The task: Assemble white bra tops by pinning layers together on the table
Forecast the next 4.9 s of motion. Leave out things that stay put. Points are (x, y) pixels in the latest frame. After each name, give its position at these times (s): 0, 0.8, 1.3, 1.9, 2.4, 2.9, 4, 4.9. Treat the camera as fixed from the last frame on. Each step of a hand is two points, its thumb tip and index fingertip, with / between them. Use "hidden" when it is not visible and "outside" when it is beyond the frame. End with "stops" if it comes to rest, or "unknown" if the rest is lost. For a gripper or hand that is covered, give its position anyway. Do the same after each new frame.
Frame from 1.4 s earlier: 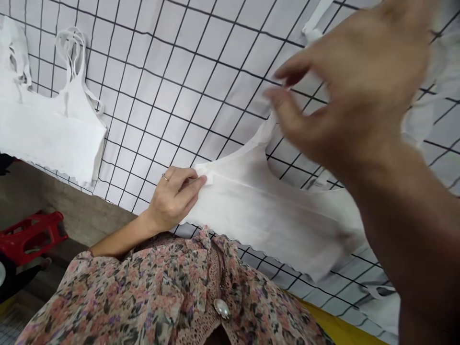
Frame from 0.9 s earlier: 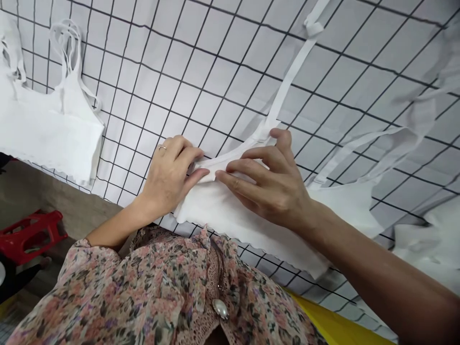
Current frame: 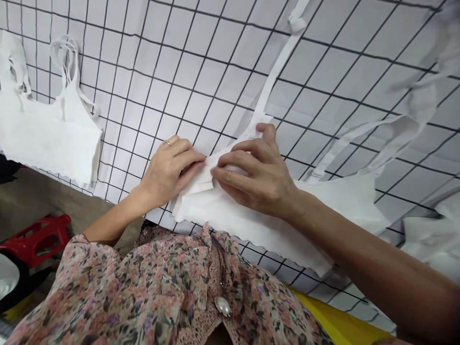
white bra top: (273, 218) (276, 216) (276, 217) (276, 217) (278, 219) (273, 208) (258, 198) (251, 199)
left hand: (202, 162)/(204, 163) (198, 169)/(194, 174) (201, 174)/(196, 163) (201, 166)/(195, 171) (198, 161)/(197, 166) (202, 187)/(222, 179) (351, 14)/(334, 37) outside
right hand: (214, 167)/(217, 175) (209, 172)/(212, 177) (211, 170)/(213, 177) (208, 175)/(206, 178) (207, 175)/(208, 181) (270, 103)/(262, 100) outside (266, 81)/(263, 99)

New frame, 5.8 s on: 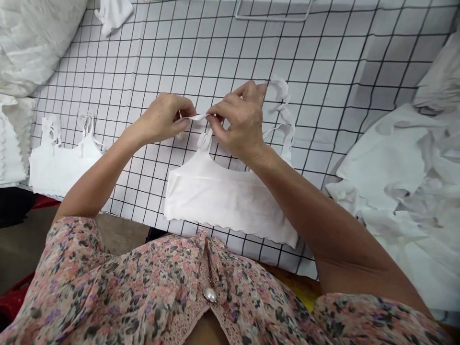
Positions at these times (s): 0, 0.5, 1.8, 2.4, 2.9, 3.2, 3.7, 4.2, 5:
white bra top: (229, 199) (229, 200) (232, 204) (236, 200) (238, 199) (238, 198) (239, 199) (239, 207) (234, 195)
left hand: (193, 124)/(193, 120) (211, 125)/(199, 136) (206, 163)/(196, 162) (204, 185)/(202, 186) (201, 186)/(203, 193) (203, 187)/(203, 195) (202, 188)/(204, 195) (205, 187)/(206, 191) (186, 175)/(184, 171)
right hand: (205, 113)/(205, 117) (202, 117)/(198, 120) (201, 161)/(197, 170) (214, 183)/(214, 187) (213, 189)/(211, 195) (210, 192)/(210, 196) (213, 191)/(210, 196) (213, 181)/(220, 190) (204, 114)/(203, 110)

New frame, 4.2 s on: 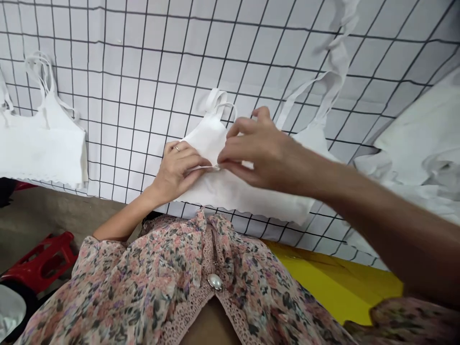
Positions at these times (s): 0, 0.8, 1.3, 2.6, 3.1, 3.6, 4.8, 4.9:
white bra top: (248, 186) (242, 172) (223, 166) (229, 160) (263, 174) (251, 177) stops
left hand: (207, 165)/(208, 168) (185, 150)/(181, 145) (251, 98)/(254, 99) (325, 95)/(325, 107) (386, 156)/(363, 190) (358, 159)/(362, 178) (327, 152)/(326, 157) (329, 149)/(329, 158)
right hand: (218, 157)/(226, 167) (213, 57)/(210, 50) outside/(344, 5) unknown

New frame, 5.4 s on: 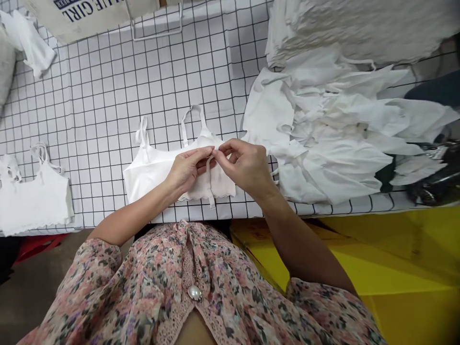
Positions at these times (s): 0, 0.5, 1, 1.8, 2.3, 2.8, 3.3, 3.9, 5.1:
white bra top: (178, 174) (178, 176) (177, 176) (181, 175) (180, 173) (180, 176) (180, 175) (183, 176) (188, 174)
left hand: (212, 148)/(214, 150) (221, 177)/(230, 175) (220, 140)/(217, 155) (215, 131)/(215, 136) (203, 151)/(208, 158) (201, 126)/(206, 128) (214, 154)/(207, 156) (198, 159)/(194, 155) (193, 171)/(196, 175)
right hand: (215, 153)/(218, 158) (211, 152)/(214, 162) (214, 153)/(220, 153) (230, 211)/(230, 216) (226, 166)/(225, 172) (222, 135)/(222, 142) (217, 140)/(220, 127) (212, 144)/(211, 147) (201, 173)/(197, 176)

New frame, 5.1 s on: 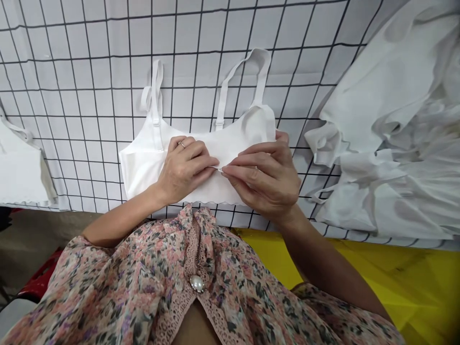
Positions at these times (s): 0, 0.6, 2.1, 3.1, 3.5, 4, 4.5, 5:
white bra top: (205, 165) (204, 166) (199, 169) (198, 171) (194, 168) (187, 179) stops
white bra top: (377, 91) (377, 91) (377, 91) (377, 91) (377, 91) outside hidden hidden
left hand: (211, 161)/(214, 166) (209, 161)/(213, 167) (210, 149)/(203, 149) (180, 179)/(169, 149) (154, 170)/(126, 139) (107, 140)/(110, 118) unknown
right hand: (226, 170)/(221, 175) (224, 169)/(217, 174) (242, 72)/(251, 68) (216, 177)/(231, 137) (248, 164)/(263, 130) outside unknown

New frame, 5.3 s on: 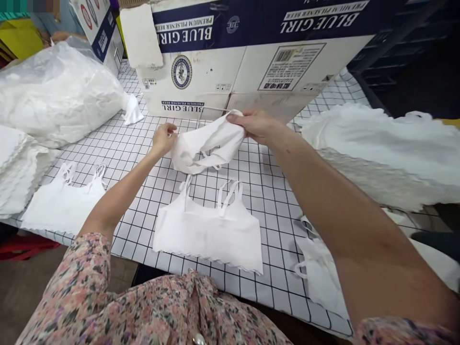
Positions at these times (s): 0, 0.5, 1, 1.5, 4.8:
white bra top: (208, 144) (213, 156) (216, 147) (218, 156) (261, 125)
left hand: (177, 135)/(180, 133) (202, 156)/(201, 156) (175, 136)/(170, 138) (200, 165)/(204, 161) (201, 67)/(184, 94)
right hand: (223, 120)/(228, 123) (214, 157)/(217, 158) (251, 130)/(255, 139) (227, 140)/(234, 139) (331, 94)/(326, 103)

